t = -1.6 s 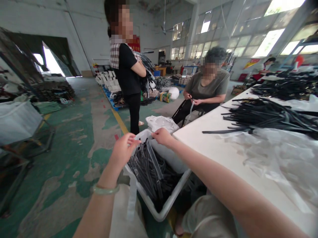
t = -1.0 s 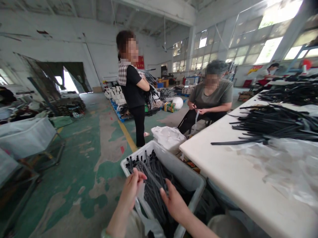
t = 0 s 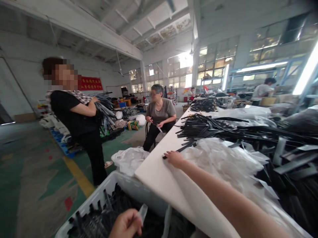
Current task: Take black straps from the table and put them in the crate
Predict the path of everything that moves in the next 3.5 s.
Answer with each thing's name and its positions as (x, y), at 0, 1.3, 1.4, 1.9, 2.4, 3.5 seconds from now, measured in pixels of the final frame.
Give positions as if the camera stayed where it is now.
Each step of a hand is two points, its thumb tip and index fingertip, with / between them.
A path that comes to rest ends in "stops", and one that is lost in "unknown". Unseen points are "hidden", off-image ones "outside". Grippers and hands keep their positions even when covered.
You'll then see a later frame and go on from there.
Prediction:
black strap: (183, 149) (183, 170) (182, 171) (180, 179) (181, 183) (177, 192)
clear plastic sleeve: (142, 214) (140, 210) (139, 210) (134, 222) (132, 236) hidden
left hand: (142, 212)/(140, 223) (137, 218)/(141, 215) (135, 223)/(138, 219) (131, 217)/(132, 223) (133, 234)/(138, 229) unknown
right hand: (165, 161)/(165, 158) (150, 208)/(144, 207) (152, 211)/(142, 208) (147, 216)/(146, 217) (150, 227)/(148, 222) (144, 221)/(149, 220)

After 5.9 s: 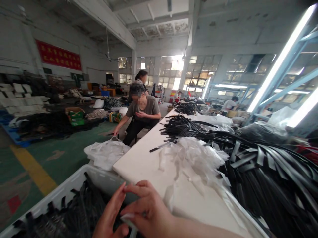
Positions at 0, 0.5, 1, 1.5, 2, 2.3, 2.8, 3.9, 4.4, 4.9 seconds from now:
black strap: (160, 147) (160, 147) (153, 151) (154, 166) (154, 175) (150, 168) (148, 170) (146, 173) (136, 171) (101, 204)
clear plastic sleeve: (128, 219) (117, 225) (106, 231) (94, 237) outside outside outside hidden hidden hidden
right hand: (130, 207)/(124, 207) (131, 173)/(126, 166) (152, 155)/(152, 154) (128, 183)/(125, 186) (124, 205)/(121, 202) (129, 195)/(124, 197) (128, 196)/(121, 197) (128, 205)/(132, 199) (113, 209)/(120, 205) (110, 204)/(116, 202)

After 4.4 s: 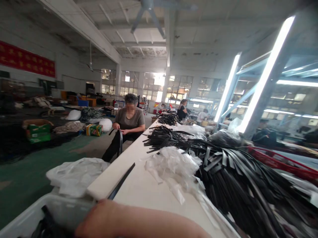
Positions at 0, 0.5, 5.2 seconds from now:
black strap: (117, 188) (71, 236) hidden
right hand: outside/(95, 237) (83, 237)/(91, 232) unknown

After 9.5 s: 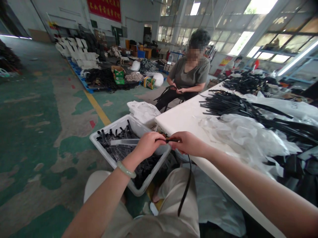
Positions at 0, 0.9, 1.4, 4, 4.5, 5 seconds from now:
black strap: (190, 165) (177, 120) (172, 121) (128, 100) hidden hidden
clear plastic sleeve: (127, 142) (145, 156) (153, 157) (129, 104) hidden hidden
clear plastic sleeve: hidden hidden hidden hidden (292, 180) (310, 171)
left hand: (162, 141)/(165, 143) (158, 139)/(157, 142) (163, 134)/(164, 135) (134, 101)/(134, 97) unknown
right hand: (172, 145)/(172, 147) (196, 118)/(185, 119) (183, 110)/(182, 116) (133, 118)/(130, 120) (204, 168)/(199, 163) outside/(312, 193)

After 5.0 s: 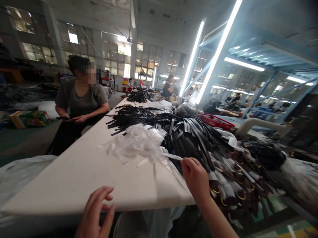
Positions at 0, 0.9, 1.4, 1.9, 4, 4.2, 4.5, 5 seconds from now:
black strap: hidden hidden hidden hidden (171, 142) (131, 187) (110, 202) (116, 196)
clear plastic sleeve: (170, 156) hidden hidden outside hidden outside outside hidden
pile of clear plastic sleeves: (137, 144) (135, 141) (139, 138) (136, 148) stops
right hand: (181, 165)/(179, 168) (137, 151)/(135, 144) (143, 147)/(140, 140) (152, 162)/(137, 156) (166, 169)/(175, 178) outside outside outside

